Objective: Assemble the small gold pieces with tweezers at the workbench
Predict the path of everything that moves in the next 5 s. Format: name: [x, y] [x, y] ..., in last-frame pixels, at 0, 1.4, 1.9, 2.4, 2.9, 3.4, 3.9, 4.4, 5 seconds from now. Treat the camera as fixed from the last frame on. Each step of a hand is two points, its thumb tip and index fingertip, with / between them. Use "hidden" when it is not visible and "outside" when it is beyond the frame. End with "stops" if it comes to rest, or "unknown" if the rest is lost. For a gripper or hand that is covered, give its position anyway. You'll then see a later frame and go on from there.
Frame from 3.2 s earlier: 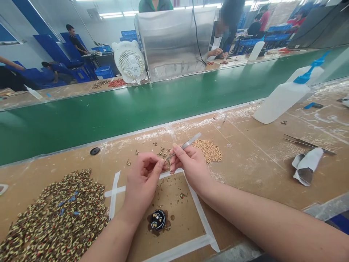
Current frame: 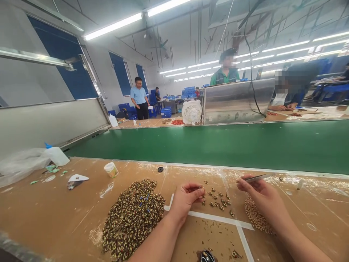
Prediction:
metal tweezers: [253, 179] [250, 177] [235, 186] [234, 187] [240, 189] [242, 187] [244, 188] [245, 197] [244, 195]
small gold piece: [204, 191] hidden hidden hidden hidden [189, 175] [202, 183] [219, 200] [220, 200]
left hand: [205, 190]/[202, 188] [205, 189]/[206, 193] [212, 190]/[214, 203] [211, 190]/[211, 203] [209, 187]/[208, 199] [185, 168]/[186, 178] [202, 179]/[202, 189] [219, 196]/[219, 211] [221, 198]/[220, 213]
right hand: [239, 179]/[241, 179] [242, 185]/[243, 187] [223, 191]/[224, 191] [223, 191]/[224, 191] [224, 192]/[225, 192] [233, 184]/[232, 186] [232, 185]/[232, 188] [226, 200]/[226, 202] [226, 199]/[226, 202]

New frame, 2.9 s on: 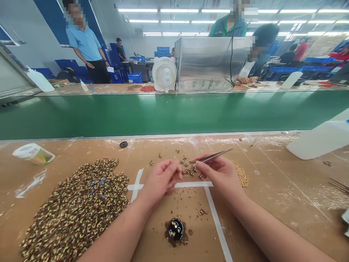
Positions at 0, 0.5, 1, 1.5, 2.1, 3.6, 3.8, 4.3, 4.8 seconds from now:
metal tweezers: [212, 156] [214, 153] [216, 154] [218, 165] [217, 163] [194, 211] [193, 212] [193, 215] [195, 215]
small gold piece: hidden [153, 150] [171, 157] [190, 172] [191, 172] hidden hidden hidden hidden
left hand: [179, 160]/[177, 172] [147, 141]/[150, 154] [170, 153]/[170, 163] [190, 168]/[188, 183] [193, 169]/[190, 184] [180, 162]/[183, 160] [180, 162]/[183, 161] [181, 163]/[182, 162] [180, 163]/[180, 159]
right hand: [196, 163]/[196, 162] [205, 152]/[203, 154] [205, 153]/[203, 156] [198, 172]/[197, 173] [197, 171]/[198, 173] [178, 229]/[179, 231] [177, 229]/[178, 232] [178, 232]/[179, 235] [178, 232]/[179, 235]

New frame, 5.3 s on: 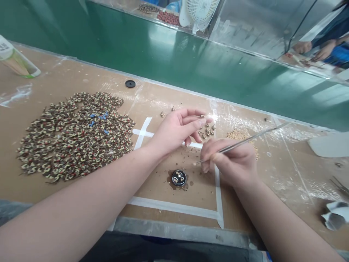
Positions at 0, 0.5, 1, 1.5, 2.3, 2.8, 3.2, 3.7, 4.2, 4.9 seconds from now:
metal tweezers: [240, 143] [253, 118] [255, 119] [251, 122] [248, 122] [252, 121] [251, 121] [252, 119] [246, 119] [246, 118]
small gold piece: hidden [213, 130] [209, 132] [206, 132] hidden hidden hidden [205, 128] hidden hidden
left hand: [207, 121]/[205, 117] [214, 131]/[211, 130] [211, 132]/[207, 132] [208, 133]/[204, 127] [214, 122]/[196, 132] [211, 117]/[190, 133] [214, 132]/[199, 131] [214, 125]/[205, 127] [213, 130]/[195, 129] [212, 130]/[191, 130]
right hand: [208, 157]/[205, 163] [260, 112]/[246, 125] [241, 118]/[228, 132] [234, 120]/[223, 137] [236, 117]/[219, 138] [239, 117]/[220, 138] [243, 115]/[222, 138] [243, 115]/[222, 137] [238, 114]/[216, 133] [239, 113]/[216, 133]

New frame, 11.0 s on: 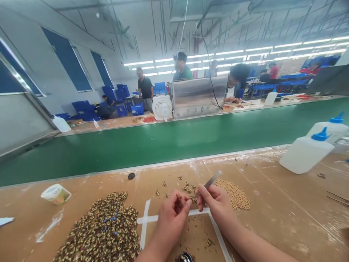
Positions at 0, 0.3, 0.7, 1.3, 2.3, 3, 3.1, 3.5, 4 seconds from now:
metal tweezers: [208, 185] [208, 184] [212, 178] [208, 177] [215, 183] [214, 189] [214, 188] [213, 189] [215, 191]
left hand: [190, 199]/[184, 209] [190, 199]/[189, 203] [191, 198]/[189, 192] [188, 194]/[186, 190] [190, 194]/[190, 192] [192, 196]/[187, 194] stops
right hand: [197, 185]/[196, 196] [199, 185]/[196, 195] [202, 178]/[199, 189] [204, 175]/[199, 180] [205, 180]/[200, 184] [202, 185]/[198, 190] [202, 185]/[198, 189] stops

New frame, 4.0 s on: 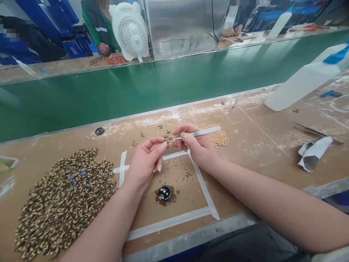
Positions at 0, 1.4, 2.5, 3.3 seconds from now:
metal tweezers: [195, 134] [193, 131] [194, 126] [194, 129]
small gold piece: [167, 141] [170, 143] [129, 131] hidden
left hand: [169, 142]/[164, 142] [172, 145]/[168, 145] [130, 129]/[126, 130] [107, 173]/[105, 173]
right hand: [181, 132]/[175, 135] [177, 134]/[171, 137] [182, 131]/[178, 128] [176, 130]/[178, 129]

